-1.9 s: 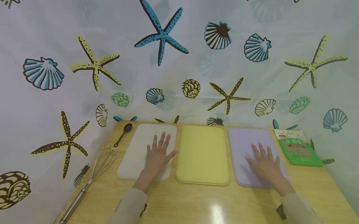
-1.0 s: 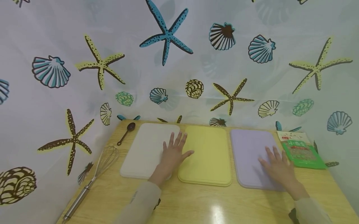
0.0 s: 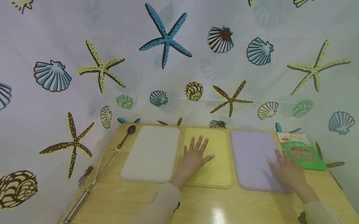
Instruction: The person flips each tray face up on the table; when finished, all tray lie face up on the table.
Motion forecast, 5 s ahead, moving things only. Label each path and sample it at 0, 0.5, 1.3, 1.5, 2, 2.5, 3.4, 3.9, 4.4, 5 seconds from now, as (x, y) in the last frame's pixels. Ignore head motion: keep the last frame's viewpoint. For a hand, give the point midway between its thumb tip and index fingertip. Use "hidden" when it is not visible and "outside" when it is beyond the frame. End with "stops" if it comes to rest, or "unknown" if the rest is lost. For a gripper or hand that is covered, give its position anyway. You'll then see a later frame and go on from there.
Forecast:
left hand: (198, 144) (210, 145) (224, 151) (229, 151) (236, 156) (240, 164) (242, 169) (239, 170) (236, 171) (235, 171)

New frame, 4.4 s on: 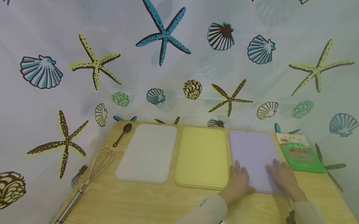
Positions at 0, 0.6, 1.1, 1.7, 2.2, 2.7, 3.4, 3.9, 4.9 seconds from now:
purple plastic tray: (258, 161) (258, 160) (259, 159) (261, 158) (262, 155) (261, 153) (261, 152) (259, 150) (258, 148)
left hand: (233, 172) (233, 172) (233, 171) (232, 171) (231, 171) (231, 170) (233, 169) (234, 168) (240, 165)
right hand: (253, 157) (255, 157) (264, 155) (269, 151) (268, 147) (263, 142) (262, 139) (258, 136) (254, 131)

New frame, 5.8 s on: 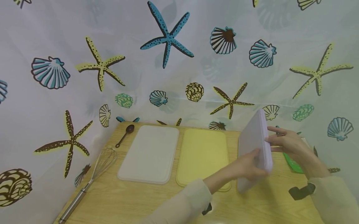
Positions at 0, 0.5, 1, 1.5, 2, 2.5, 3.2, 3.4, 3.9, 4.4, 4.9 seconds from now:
purple plastic tray: (255, 149) (251, 149) (249, 148) (247, 148) (244, 148) (248, 154) (251, 158) (253, 160) (258, 165) (262, 167) (263, 169)
left hand: (245, 156) (248, 151) (244, 149) (241, 147) (234, 150) (229, 153) (225, 156) (226, 156) (224, 158) (222, 158) (221, 162)
right hand: (248, 130) (243, 129) (239, 127) (235, 127) (233, 129) (253, 152) (249, 161) (252, 163) (260, 167) (267, 167) (270, 165)

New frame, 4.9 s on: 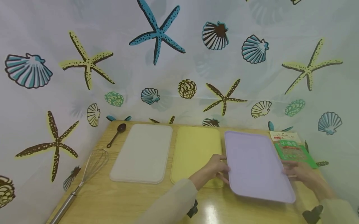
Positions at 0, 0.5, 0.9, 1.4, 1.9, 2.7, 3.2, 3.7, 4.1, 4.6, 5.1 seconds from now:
left hand: (215, 159) (217, 159) (215, 159) (214, 160) (214, 158) (198, 154) (176, 149) (169, 149) (172, 150) stops
right hand: (263, 161) (265, 155) (264, 154) (263, 152) (261, 152) (261, 155) unknown

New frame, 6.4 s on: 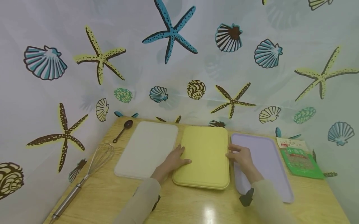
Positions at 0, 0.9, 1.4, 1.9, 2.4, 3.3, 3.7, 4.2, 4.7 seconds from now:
yellow plastic tray: (203, 156) (200, 151) (199, 149) (199, 148) (200, 146) (201, 145) (200, 144) (200, 142) (202, 141)
left hand: (177, 149) (176, 146) (175, 145) (176, 153) (179, 160) (181, 163) (181, 164) (182, 163) (184, 161)
right hand: (214, 146) (210, 136) (208, 132) (206, 129) (205, 127) (203, 124) (200, 122) (196, 120) (195, 118)

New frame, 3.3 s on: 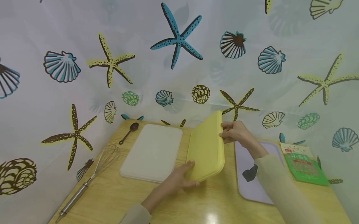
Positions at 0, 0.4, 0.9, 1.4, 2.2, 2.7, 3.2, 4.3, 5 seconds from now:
yellow plastic tray: (205, 148) (204, 147) (204, 145) (206, 144) (204, 144) (203, 144) (201, 145) (200, 149) (198, 150)
left hand: (185, 166) (185, 166) (186, 165) (188, 164) (191, 151) (192, 145) (191, 144) (179, 145) (172, 144)
right hand: (207, 128) (204, 126) (201, 123) (200, 121) (195, 120) (193, 119) (191, 120) (203, 144) (200, 156)

